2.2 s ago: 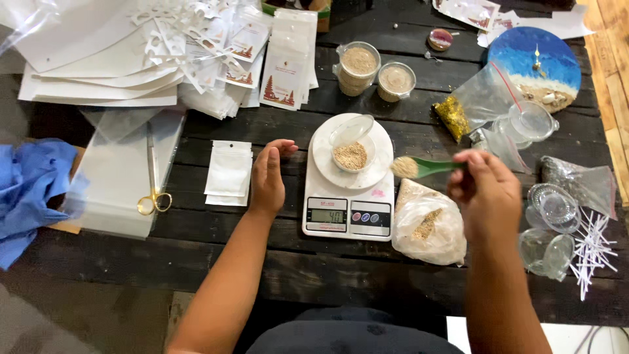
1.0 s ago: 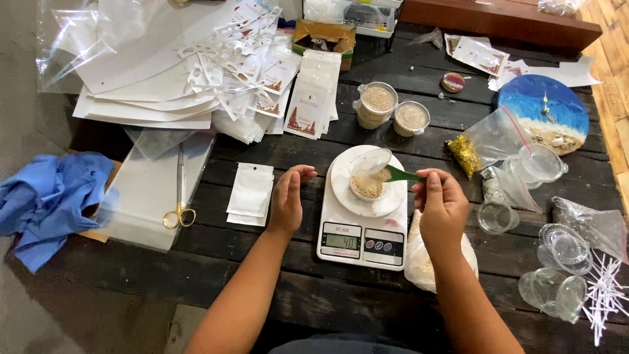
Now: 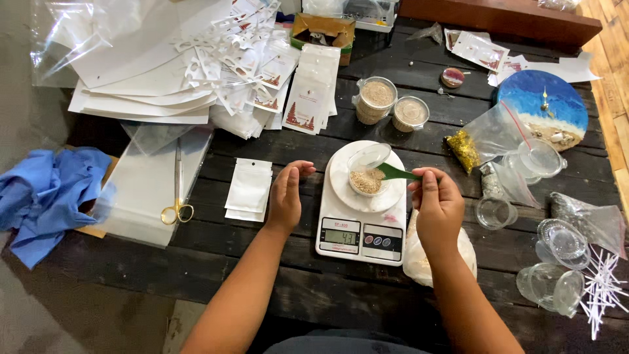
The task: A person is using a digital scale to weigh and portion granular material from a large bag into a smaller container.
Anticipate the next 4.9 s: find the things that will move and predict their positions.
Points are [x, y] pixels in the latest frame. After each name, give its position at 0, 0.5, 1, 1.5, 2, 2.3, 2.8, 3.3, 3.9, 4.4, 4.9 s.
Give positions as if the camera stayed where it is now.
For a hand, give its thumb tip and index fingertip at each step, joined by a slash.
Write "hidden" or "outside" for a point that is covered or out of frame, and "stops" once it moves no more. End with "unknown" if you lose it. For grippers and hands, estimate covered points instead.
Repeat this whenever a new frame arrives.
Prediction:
green plastic spoon: [402, 174] [403, 172] [384, 181] [385, 182] [381, 174] [385, 178] [387, 182] [387, 181] [383, 173] [509, 225] [457, 248]
right hand: [429, 174]/[412, 174] [431, 175]/[413, 174] [408, 182]/[395, 183] [409, 182]/[395, 184] [398, 178]/[386, 179] [403, 180]/[394, 184] [409, 184]/[403, 190] [400, 183]/[399, 189] [400, 178]/[395, 180] [541, 238]/[539, 234] [473, 264]/[460, 255]

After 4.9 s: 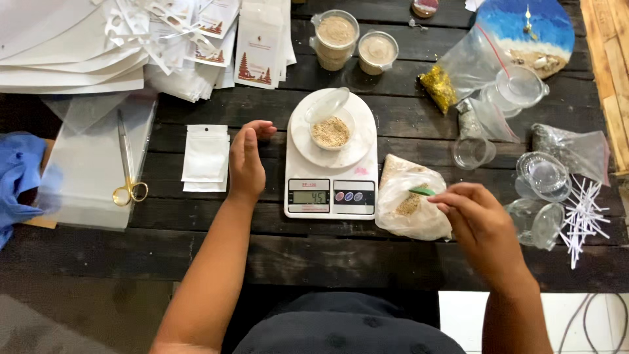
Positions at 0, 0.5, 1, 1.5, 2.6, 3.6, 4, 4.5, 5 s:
green plastic spoon: [429, 193] [433, 191] [434, 186] [430, 189] [447, 200] [459, 189] [429, 139] [364, 108] [365, 106]
right hand: [445, 207]/[432, 200] [434, 183]/[432, 184] [437, 172]/[433, 175] [440, 171]/[437, 167] [473, 187]/[466, 182] [491, 173]/[482, 168] [459, 120]/[452, 115] [388, 91]/[383, 86] [390, 88]/[385, 83]

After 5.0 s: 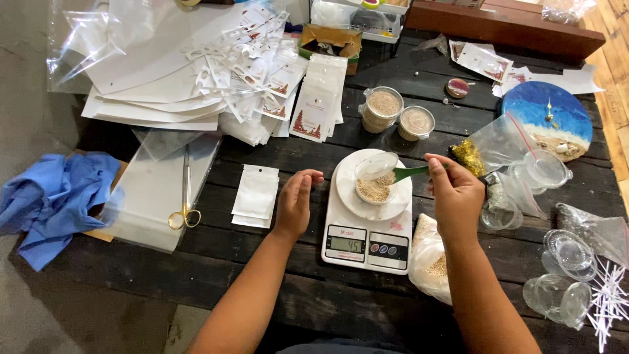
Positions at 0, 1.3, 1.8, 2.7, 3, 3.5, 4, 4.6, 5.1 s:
green plastic spoon: [410, 172] [410, 171] [414, 169] [409, 178] [399, 182] [401, 181] [403, 187] [500, 251] [458, 255]
right hand: [435, 160]/[430, 155] [436, 163]/[431, 156] [441, 165]/[437, 157] [434, 172]/[429, 166] [422, 172]/[417, 167] [414, 174]/[410, 168] [420, 187]/[416, 182] [541, 244]/[530, 238] [471, 270]/[459, 259]

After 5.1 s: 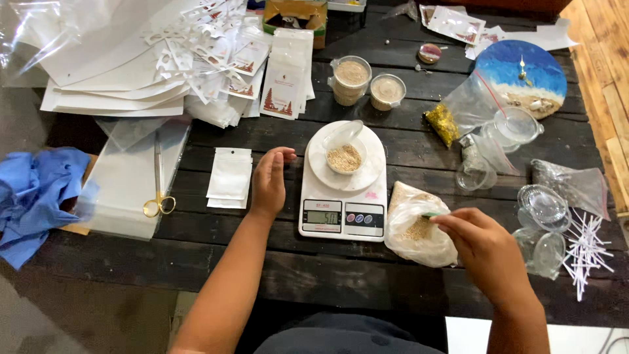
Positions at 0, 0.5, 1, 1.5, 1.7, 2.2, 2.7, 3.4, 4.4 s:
green plastic spoon: [431, 216] [435, 218] [425, 226] [448, 225] [451, 224] [448, 226] [456, 231] [461, 225] [381, 144]
right hand: [445, 230]/[433, 220] [443, 201]/[441, 199] [434, 213]/[433, 210] [476, 217]/[471, 210] [475, 218]/[472, 211] [474, 219]/[471, 211] [484, 223]/[481, 215] [491, 217]/[484, 212] [405, 127]/[400, 119]

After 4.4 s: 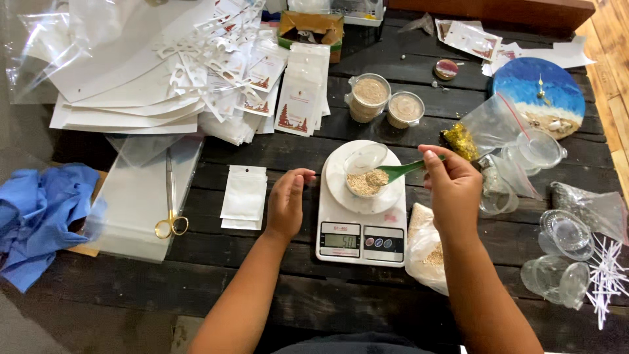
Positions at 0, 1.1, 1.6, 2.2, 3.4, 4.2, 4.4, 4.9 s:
green plastic spoon: [403, 169] [398, 166] [401, 163] [401, 164] [401, 163] [410, 180] [451, 199] [479, 257]
right hand: [429, 153]/[423, 145] [417, 152]/[412, 146] [425, 152]/[419, 145] [420, 155]/[414, 149] [426, 158]/[420, 151] [445, 176]/[435, 169] [490, 191]/[484, 186] [505, 255]/[501, 245]

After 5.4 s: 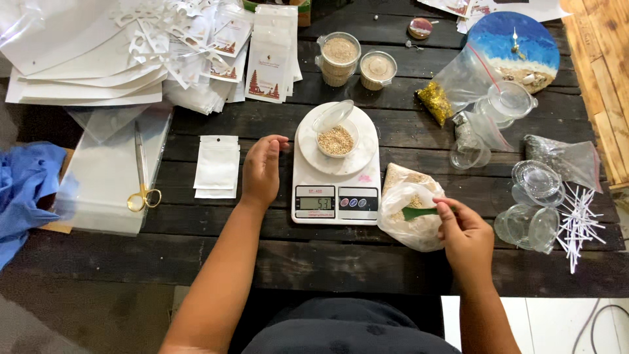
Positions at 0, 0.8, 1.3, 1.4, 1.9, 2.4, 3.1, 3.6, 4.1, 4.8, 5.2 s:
green plastic spoon: [425, 211] [447, 212] [453, 212] [456, 209] [420, 147] [368, 124] [371, 118] [369, 117] [373, 115] [358, 122] [393, 122]
right hand: [442, 204]/[437, 201] [475, 202]/[469, 196] [480, 199]/[472, 193] [482, 197]/[477, 190] [448, 129]/[443, 122] [393, 106]/[388, 99] [395, 102]/[390, 95] [391, 104]/[385, 98] [396, 104]/[389, 96] [381, 111]/[375, 105] [426, 114]/[420, 110]

